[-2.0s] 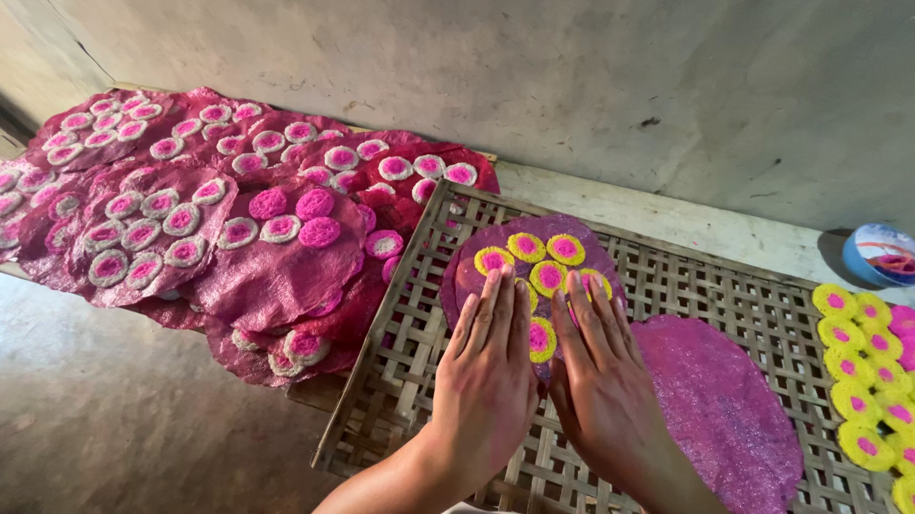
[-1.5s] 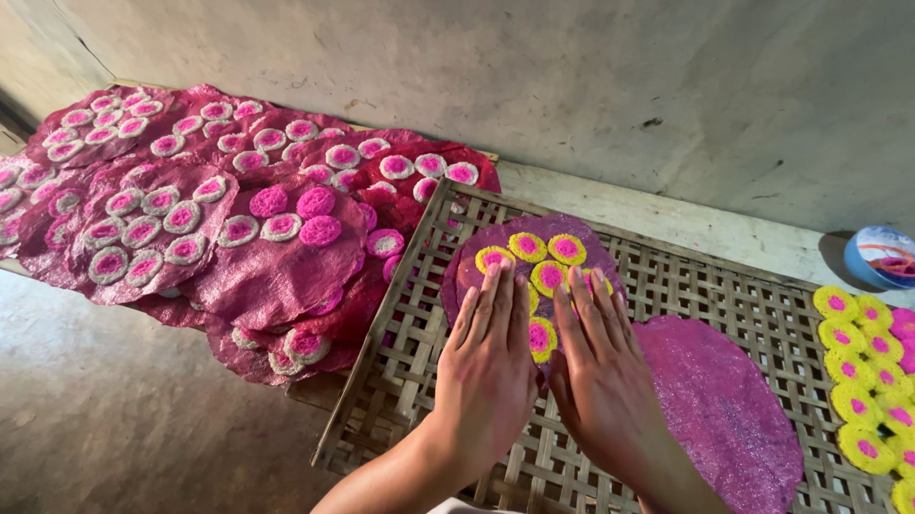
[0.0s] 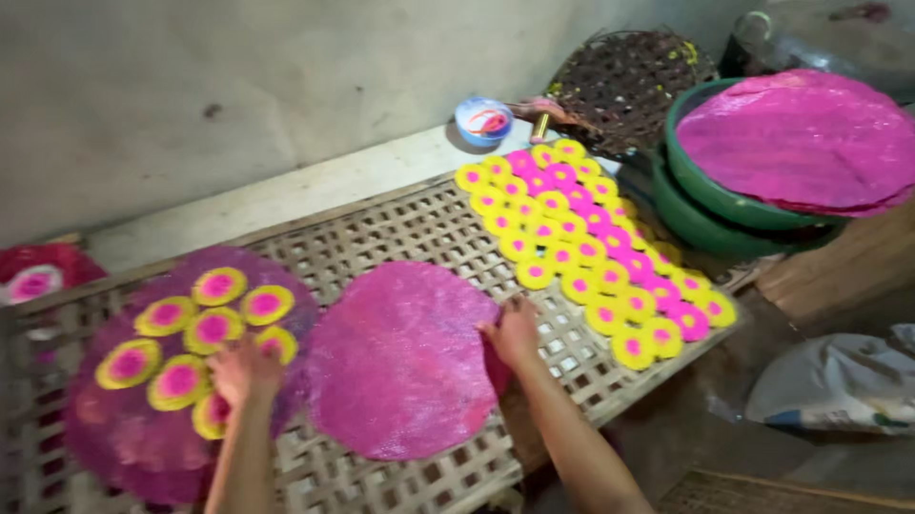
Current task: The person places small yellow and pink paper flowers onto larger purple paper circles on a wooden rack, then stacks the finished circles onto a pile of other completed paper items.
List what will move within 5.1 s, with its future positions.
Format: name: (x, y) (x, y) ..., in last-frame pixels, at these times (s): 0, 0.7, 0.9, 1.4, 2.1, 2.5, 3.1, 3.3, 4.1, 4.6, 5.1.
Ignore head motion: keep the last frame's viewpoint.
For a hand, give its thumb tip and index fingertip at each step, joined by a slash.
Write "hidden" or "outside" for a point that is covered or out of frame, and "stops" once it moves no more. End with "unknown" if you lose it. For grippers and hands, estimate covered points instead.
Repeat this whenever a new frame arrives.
bright pink round sheet: (405, 357) (702, 159) hidden hidden hidden hidden (761, 118) stops
purple round sheet with dark print: (186, 371) (186, 371) (186, 371) (186, 371) (280, 331) (260, 341) (339, 351) stops
yellow flower with pink center: (274, 347) (425, 327) (464, 341) (641, 237) (592, 289) (627, 271) (573, 286) (575, 278) (576, 287) stops
yellow flower with pink center: (266, 304) (266, 304) (266, 304) (266, 304) (266, 304) (266, 304) (266, 304) (266, 304) (389, 328) (554, 357) (564, 337)
yellow flower with pink center: (213, 330) (213, 330) (213, 330) (213, 330) (213, 330) (213, 330) (213, 330) (213, 330) (213, 330) (213, 330) (313, 341)
left hand: (273, 347)/(246, 337) (395, 340)/(384, 340) (436, 356)/(425, 354) (605, 272)/(596, 256) (363, 334)/(359, 323) (360, 330)/(355, 325) (551, 304)/(541, 293) (550, 296)/(540, 282) (395, 319)/(378, 309) (536, 337)/(528, 318) (350, 349)/(327, 338)
right hand: (480, 326)/(505, 302) (811, 114)/(814, 112) unknown

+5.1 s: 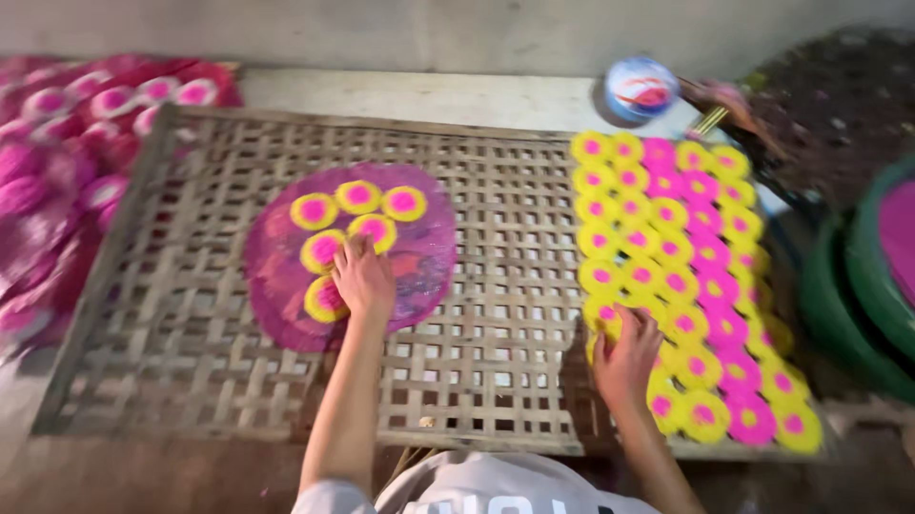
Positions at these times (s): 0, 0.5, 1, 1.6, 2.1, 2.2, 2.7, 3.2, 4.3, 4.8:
yellow flower with pink center: (599, 347) (637, 344) stops
yellow flower with pink center: (372, 233) (403, 228) (567, 380) (656, 405) hidden hidden hidden hidden hidden hidden
yellow flower with pink center: (403, 203) (403, 203) (403, 203) (403, 203) (439, 208) (437, 201) (559, 166) (590, 126) (584, 144) (584, 144)
yellow flower with pink center: (359, 197) (359, 197) (359, 197) (359, 197) (359, 197) (359, 197) (359, 197) (359, 197) (579, 169) (594, 151)
left hand: (390, 257)/(375, 237) (418, 238)/(401, 227) (549, 365)/(556, 349) (614, 373)/(617, 369) (431, 231)/(431, 211) (429, 214)/(427, 203) (551, 151)/(547, 157) (571, 126)/(573, 113) (566, 164)/(563, 151) (530, 151)/(533, 137)
right hand: (597, 334)/(613, 306) (439, 242)/(430, 243) (568, 375)/(572, 360) (669, 397)/(683, 375) (495, 283)/(492, 269) (481, 267)/(478, 254) (565, 160)/(565, 161) (596, 121)/(611, 99) (581, 168)/(580, 158) (597, 153)/(602, 131)

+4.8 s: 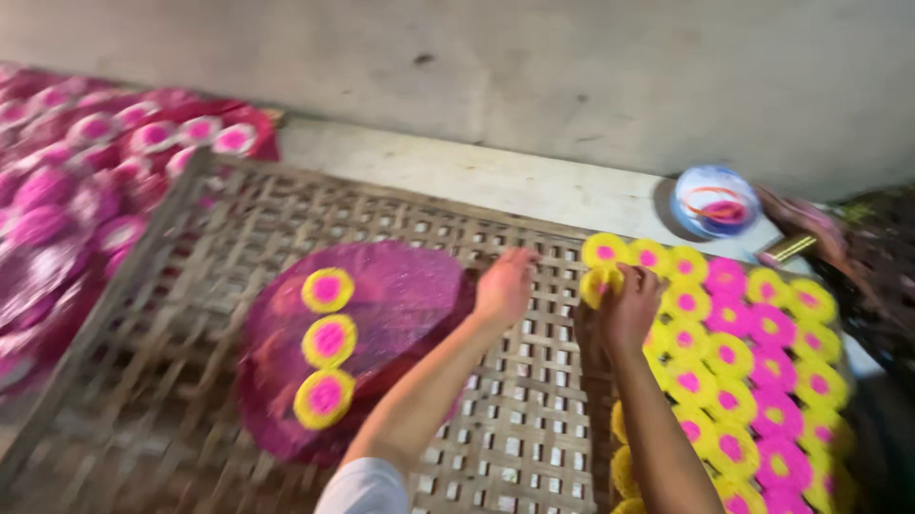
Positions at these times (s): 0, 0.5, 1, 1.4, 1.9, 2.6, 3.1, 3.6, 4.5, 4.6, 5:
yellow flower with pink center: (327, 290) (314, 309) (471, 350) (580, 345) (582, 334) stops
yellow flower with pink center: (329, 340) (329, 340) (329, 340) (329, 340) (301, 350) (422, 368) (595, 384) (564, 397) stops
yellow flower with pink center: (325, 397) (325, 397) (325, 397) (325, 397) (325, 397) (325, 397) (325, 397) (309, 400) (474, 453) (516, 451) (570, 436)
left hand: (526, 270)/(532, 255) (305, 303)/(311, 289) (464, 370)/(466, 336) (563, 331)/(562, 325) (348, 328)/(349, 305) (416, 407)/(405, 381) (583, 373)/(587, 352) (376, 376)/(385, 340) (462, 490)/(458, 444) (505, 461)/(509, 428) (556, 430)/(555, 402)
right hand: (603, 290)/(612, 268) (391, 361)/(374, 343) (492, 328)/(472, 324) (587, 341)/(597, 326) (484, 345)/(481, 327) (462, 363)/(438, 368) (605, 380)/(614, 365) (494, 406)/(486, 379) (502, 447)/(488, 439) (538, 444)/(530, 432) (580, 430)/(596, 415)

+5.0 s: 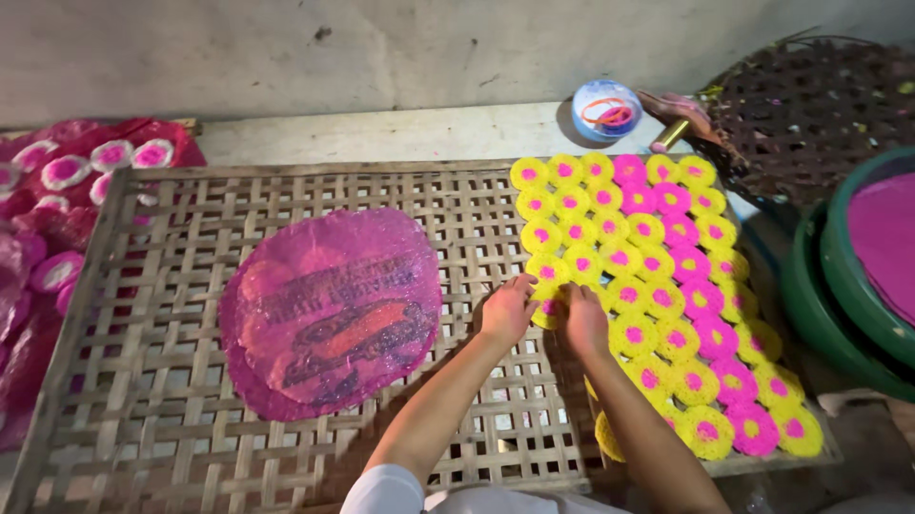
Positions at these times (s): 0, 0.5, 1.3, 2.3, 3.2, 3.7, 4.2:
purple round sheet with dark print: (335, 310) (357, 298) (648, 240) stops
orange-yellow flower with pink center: hidden hidden (386, 268) (493, 346) (517, 351) (548, 338) (548, 338)
orange-yellow flower with pink center: hidden hidden (309, 330) (309, 330) (328, 347) (472, 418) (519, 405)
left hand: (537, 304)/(531, 283) (444, 307)/(440, 299) (375, 268)/(369, 252) (406, 316)/(407, 301) (359, 322)/(353, 308) (485, 389)/(486, 364) (478, 381)/(483, 362)
right hand: (556, 301)/(565, 285) (447, 280)/(449, 281) (593, 306)/(624, 290) (492, 342)/(508, 334) (488, 359)/(497, 339) (512, 396)/(507, 387) (538, 394)/(550, 373)

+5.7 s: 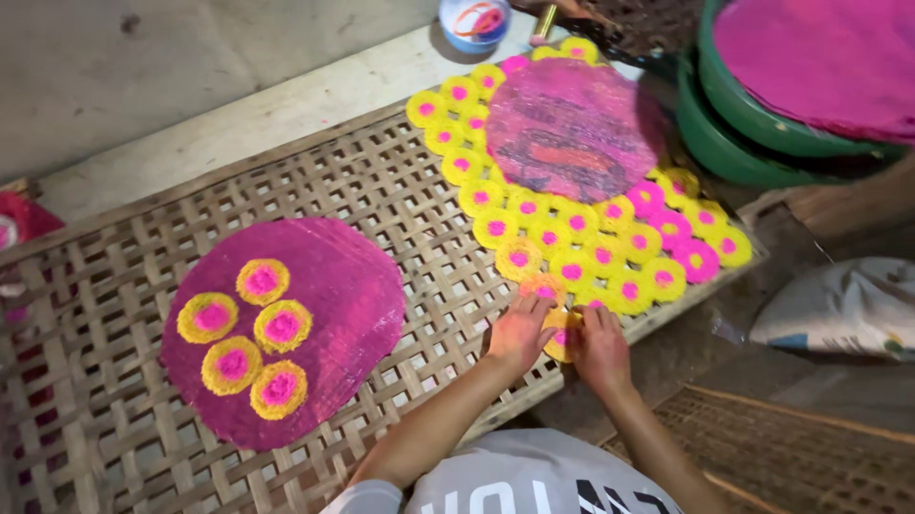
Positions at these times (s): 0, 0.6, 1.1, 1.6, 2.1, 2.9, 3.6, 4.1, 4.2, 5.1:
magenta round sheet: (283, 331) (283, 331) (321, 306) (323, 296) (323, 296) (323, 296) (323, 296) (328, 296) (331, 295) (319, 301)
orange-yellow flower with pink center: (262, 281) (262, 281) (300, 242) (391, 131) (385, 112) (405, 128) stops
orange-yellow flower with pink center: (207, 317) (207, 317) (207, 317) (207, 317) (208, 254) (362, 184) (421, 155) stops
orange-yellow flower with pink center: (283, 326) (283, 326) (283, 326) (283, 326) (283, 326) (283, 326) (316, 278) (326, 299) (338, 293) (433, 188)
left hand: (550, 329)/(549, 308) (279, 279)/(255, 276) (324, 252)/(289, 232) (369, 145)/(360, 129) (235, 253)/(215, 242) (345, 187)/(328, 180) (321, 250)/(311, 233) (331, 306)/(316, 294) (345, 299)/(330, 288) (322, 246)/(311, 230)
right hand: (571, 329)/(576, 308) (387, 279)/(377, 266) (334, 248)/(333, 255) (400, 132)/(397, 120) (349, 135)/(339, 109) (372, 180)/(369, 179) (377, 197)/(362, 181) (354, 278)/(328, 268) (354, 271)/(333, 259) (433, 172)/(425, 157)

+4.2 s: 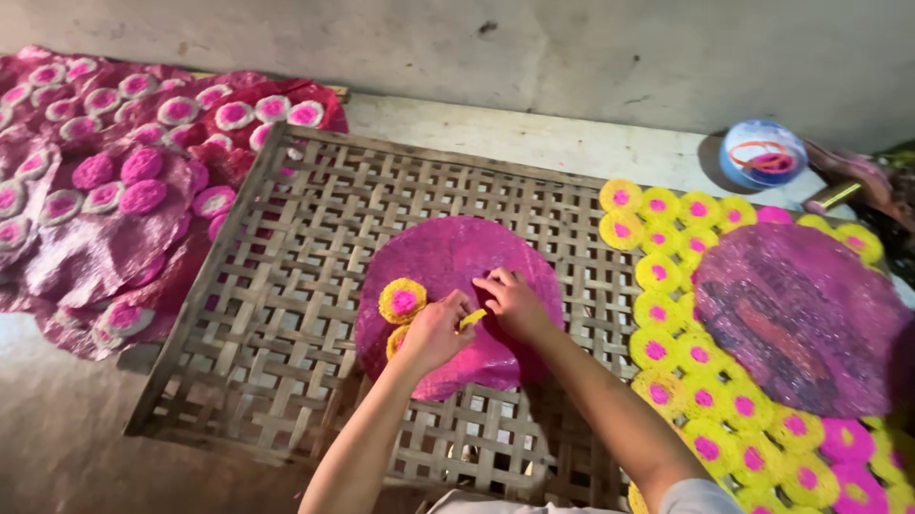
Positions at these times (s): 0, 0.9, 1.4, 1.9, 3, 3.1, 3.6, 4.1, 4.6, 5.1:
magenta round sheet: (460, 307) (449, 308) (433, 306) (431, 319) (453, 307) (450, 303) (457, 301) (447, 302) (447, 302) (463, 307)
orange-yellow flower with pink center: (470, 318) (603, 270) (611, 262) stops
orange-yellow flower with pink center: (403, 300) (403, 300) (387, 308) (421, 312) (612, 298) stops
orange-yellow flower with pink center: (400, 343) (400, 343) (400, 343) (400, 343) (400, 346) (415, 344) (414, 352) (501, 350) (610, 347) hidden
left hand: (471, 325)/(466, 307) (481, 266)/(482, 247) (375, 305)/(382, 285) (429, 326)/(421, 306) (462, 325)/(474, 298) (419, 341)/(425, 313) (400, 355)/(395, 340) (495, 374)/(491, 349) (604, 344)/(605, 323) (555, 343)/(555, 329)
right hand: (492, 300)/(482, 279) (618, 261)/(619, 243) (439, 304)/(423, 285) (466, 304)/(450, 309) (516, 322)/(506, 299) (476, 333)/(460, 310) (462, 335)/(443, 317) (526, 347)/(502, 344) (619, 346)/(629, 329) (569, 308)/(586, 284)

